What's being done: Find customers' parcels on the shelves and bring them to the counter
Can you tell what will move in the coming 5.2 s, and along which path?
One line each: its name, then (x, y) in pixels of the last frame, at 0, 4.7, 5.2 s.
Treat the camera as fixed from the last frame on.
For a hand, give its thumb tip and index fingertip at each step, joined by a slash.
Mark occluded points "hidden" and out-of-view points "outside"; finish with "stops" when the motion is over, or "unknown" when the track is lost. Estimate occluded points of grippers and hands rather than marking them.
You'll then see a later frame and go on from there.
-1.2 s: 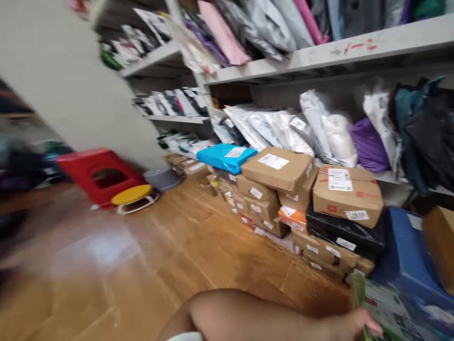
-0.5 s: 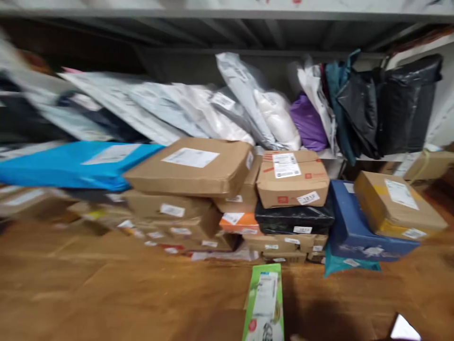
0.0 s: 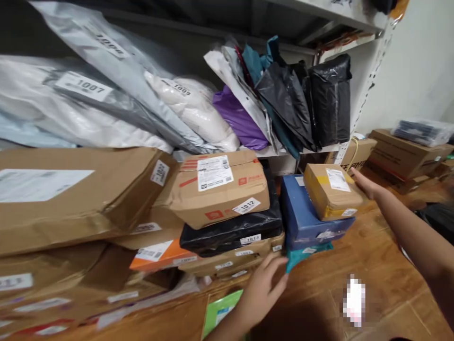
small cardboard box with yellow tape: (331, 190) (313, 311) (314, 312)
smartphone: (355, 300) (402, 307) (400, 292)
left hand: (280, 276)/(286, 266) outside/(323, 323) unknown
right hand: (348, 170)/(345, 181) (429, 288)/(399, 282) (423, 278)/(401, 272)

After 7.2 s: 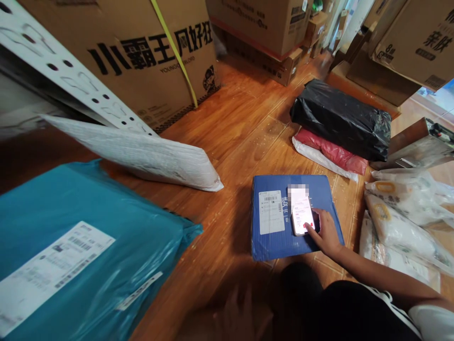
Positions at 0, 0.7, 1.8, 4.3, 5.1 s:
small cardboard box with yellow tape: (220, 324) (218, 331) outside outside outside
left hand: (261, 309)/(248, 287) (263, 311)/(251, 286) (256, 318)/(245, 294) unknown
right hand: (306, 223)/(308, 211) (306, 224)/(309, 212) (285, 252)/(277, 237) outside/(250, 331) outside/(255, 329)

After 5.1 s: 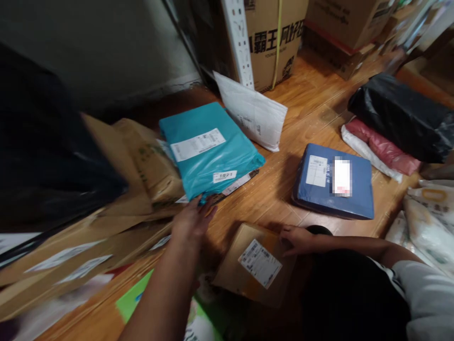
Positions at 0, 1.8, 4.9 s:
left hand: (204, 197)/(200, 196) (225, 223)/(224, 223) (221, 294)/(253, 293)
right hand: (284, 259)/(282, 245) (325, 202)/(327, 192) (272, 246)/(272, 258)

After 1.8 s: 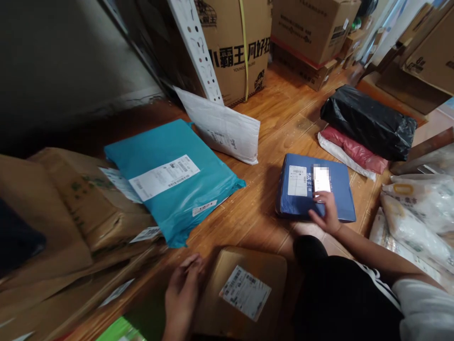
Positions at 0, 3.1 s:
small cardboard box with yellow tape: (243, 294) (239, 308)
left hand: (200, 256)/(199, 255) outside/(241, 332)
right hand: (308, 213)/(309, 202) (258, 271)/(259, 285)

